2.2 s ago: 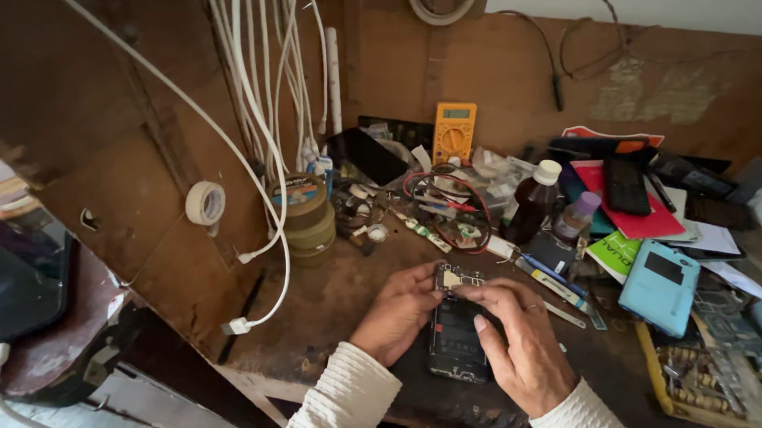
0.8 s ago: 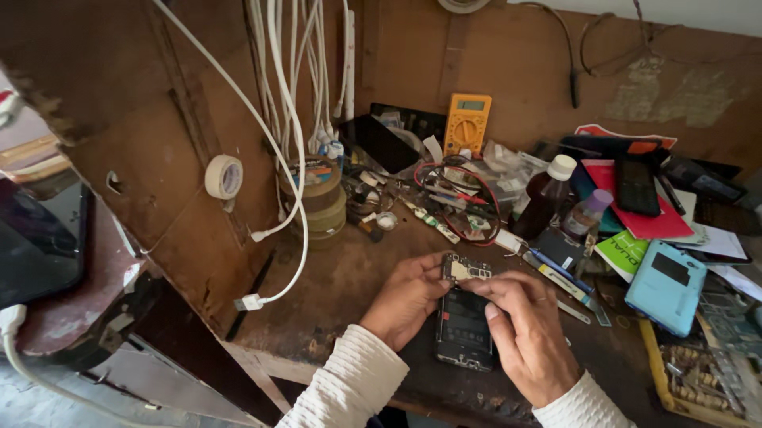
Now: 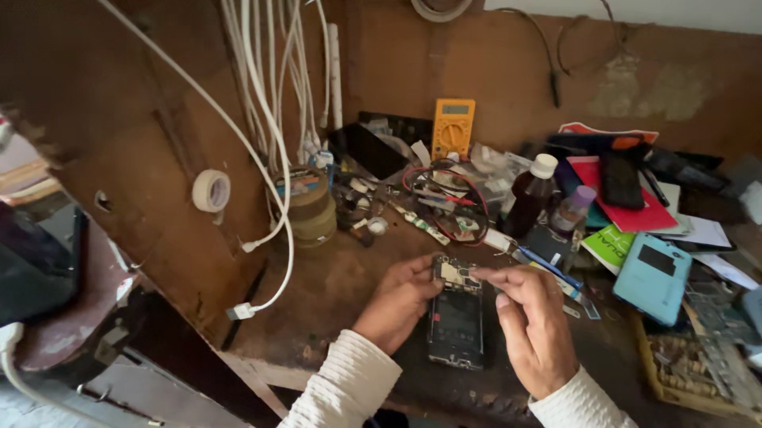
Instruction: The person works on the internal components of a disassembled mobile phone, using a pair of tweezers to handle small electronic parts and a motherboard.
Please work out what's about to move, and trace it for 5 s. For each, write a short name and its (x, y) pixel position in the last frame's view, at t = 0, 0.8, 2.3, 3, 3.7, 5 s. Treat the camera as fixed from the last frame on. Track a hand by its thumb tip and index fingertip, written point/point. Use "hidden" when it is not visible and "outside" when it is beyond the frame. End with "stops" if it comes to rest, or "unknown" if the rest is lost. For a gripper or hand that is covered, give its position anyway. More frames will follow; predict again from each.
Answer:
right hand: (502, 298)/(494, 282) (491, 309)/(481, 292) (489, 312)/(476, 296) (483, 312)/(469, 297) (500, 300)/(490, 285) (485, 316)/(469, 300)

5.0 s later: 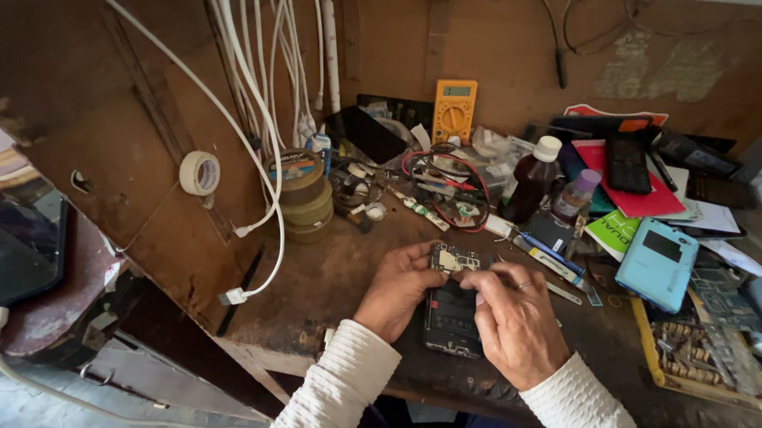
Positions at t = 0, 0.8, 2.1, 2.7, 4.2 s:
right hand: (483, 299)/(467, 284) (496, 283)/(486, 266) (480, 296)/(466, 281) (500, 276)/(496, 256) (478, 291)/(467, 280)

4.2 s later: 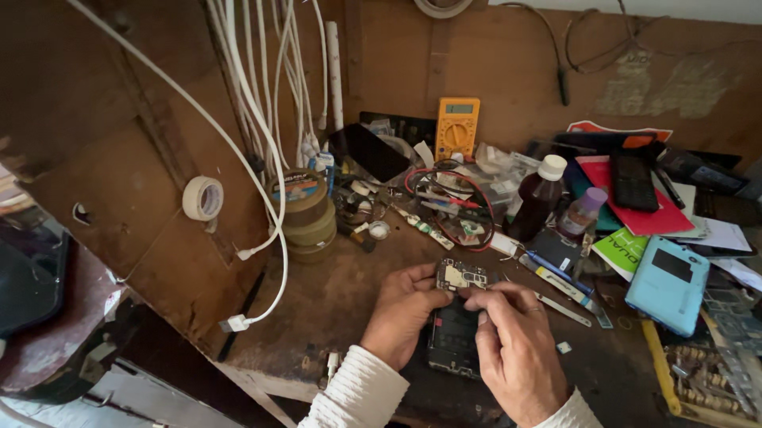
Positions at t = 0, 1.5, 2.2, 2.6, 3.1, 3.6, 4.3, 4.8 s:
left hand: (449, 296)/(455, 269) (451, 295)/(445, 249) (449, 297)/(443, 253) (450, 298)/(444, 253) (453, 296)/(445, 255) (450, 299)/(454, 265) (448, 292)/(450, 260) (452, 282)/(463, 251)
right hand: (484, 314)/(472, 303) (494, 305)/(489, 293) (489, 313)/(475, 301) (491, 318)/(473, 305) (487, 330)/(470, 306) (480, 338)/(465, 315) (499, 310)/(491, 293) (505, 277)/(496, 268)

